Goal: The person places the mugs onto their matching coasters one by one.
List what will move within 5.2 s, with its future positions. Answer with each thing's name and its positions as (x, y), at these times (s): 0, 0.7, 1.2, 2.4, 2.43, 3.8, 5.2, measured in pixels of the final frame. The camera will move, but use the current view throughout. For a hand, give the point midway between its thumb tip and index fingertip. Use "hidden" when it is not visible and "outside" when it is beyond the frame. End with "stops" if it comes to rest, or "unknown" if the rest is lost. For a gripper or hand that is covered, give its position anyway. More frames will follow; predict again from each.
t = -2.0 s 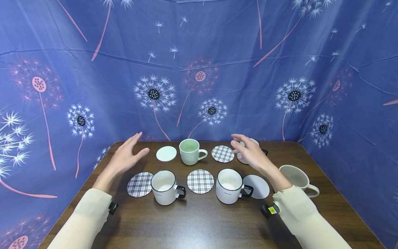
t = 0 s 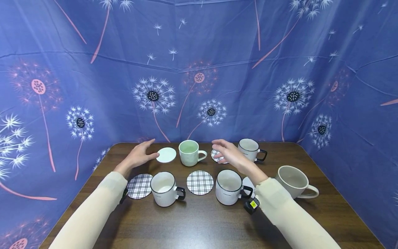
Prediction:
right hand: (216, 144) (213, 147) (212, 148) (209, 146) (209, 146) (206, 147) (203, 155)

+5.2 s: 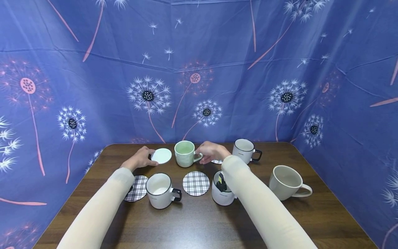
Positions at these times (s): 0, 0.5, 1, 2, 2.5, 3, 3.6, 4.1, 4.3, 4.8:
light green mug: (185, 154) (185, 154) (185, 154) (182, 152) (179, 148) (175, 145) (169, 144) (166, 145) (165, 145) (163, 147)
right hand: (199, 155) (201, 157) (201, 160) (199, 157) (194, 154) (189, 151) (183, 149) (180, 150) stops

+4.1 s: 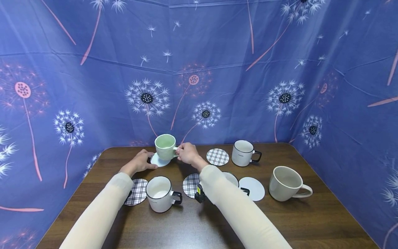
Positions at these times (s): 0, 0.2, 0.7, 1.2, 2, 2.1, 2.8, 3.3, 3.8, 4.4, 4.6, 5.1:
left hand: (158, 161) (158, 162) (157, 162) (157, 161) (157, 163) (157, 163) (157, 164) (153, 159) (149, 159) (147, 161) (144, 163) (140, 167)
right hand: (179, 152) (178, 152) (177, 153) (175, 153) (173, 154) (173, 154) (177, 147) (180, 144) (185, 147) (190, 158) (193, 161) (197, 167)

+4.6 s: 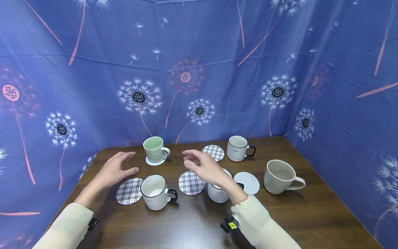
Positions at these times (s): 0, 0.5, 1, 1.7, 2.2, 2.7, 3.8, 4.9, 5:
left hand: (138, 162) (134, 166) (131, 172) (130, 182) (129, 188) (130, 192) (126, 196) stops
right hand: (186, 159) (189, 164) (190, 172) (188, 178) (187, 181) (186, 184) (185, 186) (180, 189) (180, 190)

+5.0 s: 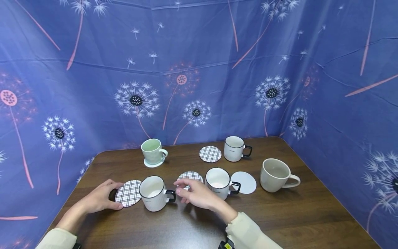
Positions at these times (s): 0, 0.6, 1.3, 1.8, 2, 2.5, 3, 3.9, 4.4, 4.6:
white mug with black handle: (153, 194) (153, 194) (153, 194) (153, 194) (154, 194) (153, 193) (152, 189) (144, 181) (141, 178) (141, 177)
right hand: (177, 190) (173, 196) (172, 198) (173, 199) (173, 199) (173, 198) (171, 194) (161, 187) (158, 184) (157, 183)

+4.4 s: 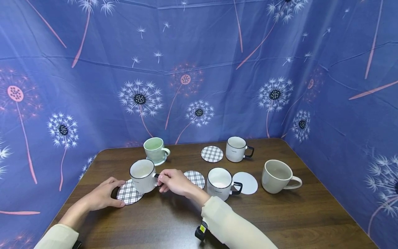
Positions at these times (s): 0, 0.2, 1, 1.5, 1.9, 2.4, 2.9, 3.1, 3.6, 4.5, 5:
white mug with black handle: (144, 176) (143, 176) (138, 175) (135, 176) (134, 176) (131, 179) (129, 182) (128, 182) (127, 183) stops
left hand: (127, 196) (127, 196) (127, 196) (127, 196) (127, 196) (126, 197) (126, 198) (126, 198) (126, 198) (126, 195) (120, 185)
right hand: (160, 182) (160, 181) (155, 180) (152, 181) (150, 182) (147, 185) (145, 187) (145, 187) (143, 189) (149, 178) (185, 157)

